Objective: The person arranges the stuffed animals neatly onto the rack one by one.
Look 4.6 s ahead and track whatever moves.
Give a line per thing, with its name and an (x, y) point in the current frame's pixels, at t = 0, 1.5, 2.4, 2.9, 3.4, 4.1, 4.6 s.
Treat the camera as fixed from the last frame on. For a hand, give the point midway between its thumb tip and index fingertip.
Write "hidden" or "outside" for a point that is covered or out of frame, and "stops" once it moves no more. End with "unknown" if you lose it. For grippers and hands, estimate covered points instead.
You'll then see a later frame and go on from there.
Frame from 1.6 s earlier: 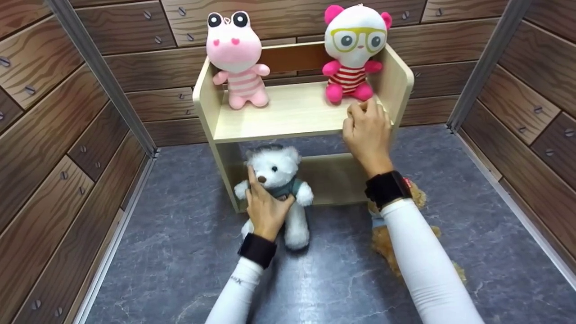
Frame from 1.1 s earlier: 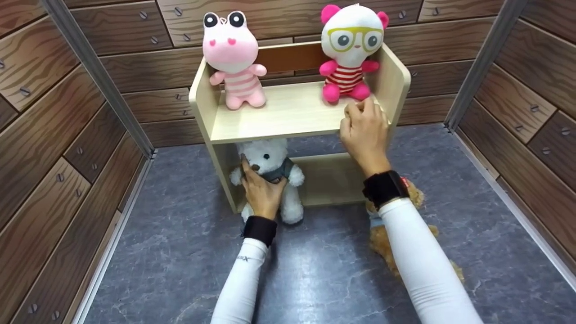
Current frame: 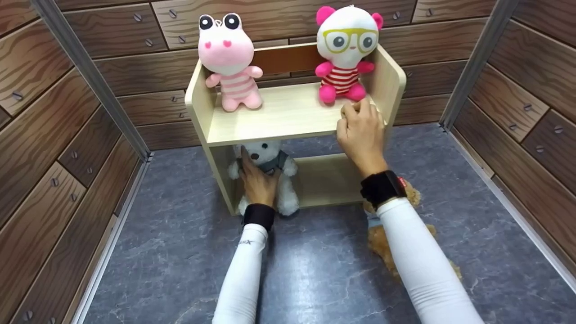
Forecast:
left hand: (270, 161) (270, 154) (268, 162) (273, 173) (282, 186) stops
right hand: (351, 122) (352, 124) (352, 124) (352, 123) (357, 127) (362, 128) (365, 128)

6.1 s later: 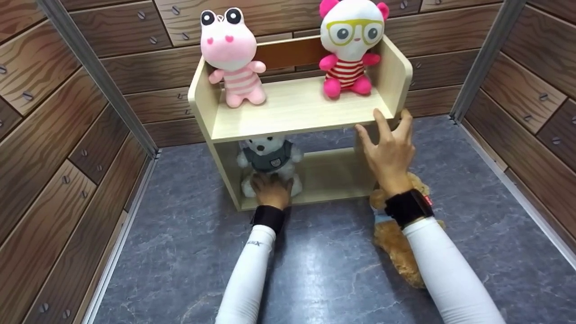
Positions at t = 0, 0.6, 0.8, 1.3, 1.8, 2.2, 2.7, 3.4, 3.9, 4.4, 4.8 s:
left hand: (293, 182) (292, 182) (293, 179) (240, 141) (240, 145) (234, 149) stops
right hand: (372, 124) (372, 124) (372, 124) (372, 124) (372, 124) (373, 124) (373, 124) (376, 128) (393, 178) (409, 212) (410, 216)

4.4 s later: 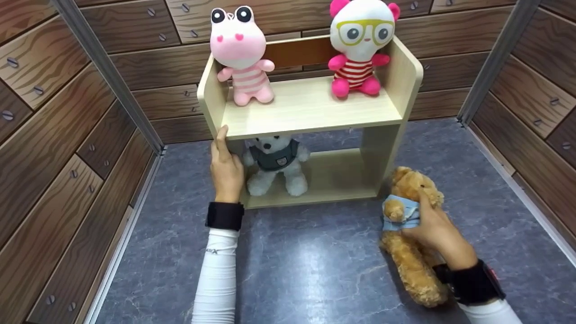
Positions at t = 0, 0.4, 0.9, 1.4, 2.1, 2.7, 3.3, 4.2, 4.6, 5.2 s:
brown teddy bear in blue shirt: (409, 229) (409, 232) (408, 232) (407, 232) (401, 234) (382, 220) (360, 194) (348, 177) (345, 170) (346, 163)
right hand: (415, 214) (416, 218) (414, 219) (415, 218) (413, 220) (395, 210) (374, 188) (361, 168) (358, 162) (356, 155)

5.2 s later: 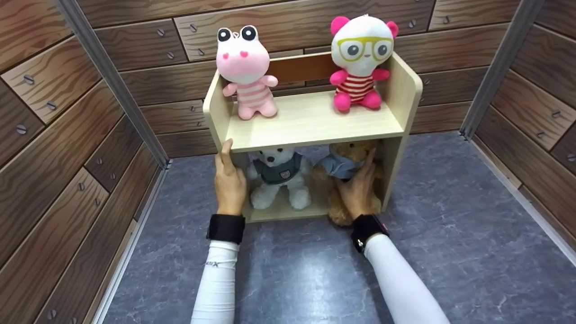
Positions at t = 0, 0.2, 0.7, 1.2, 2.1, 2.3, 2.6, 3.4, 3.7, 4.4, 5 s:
right hand: (359, 167) (357, 166) (357, 164) (356, 163) (342, 185) (339, 198) (342, 199) (352, 180) (356, 167) (353, 166) (358, 165)

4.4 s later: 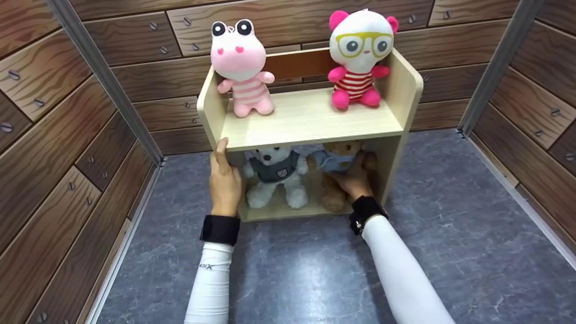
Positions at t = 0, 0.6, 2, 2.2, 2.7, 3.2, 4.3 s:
left hand: (238, 159) (238, 159) (238, 159) (238, 159) (238, 159) (238, 158) (311, 214)
right hand: (351, 165) (356, 163) (335, 199) stops

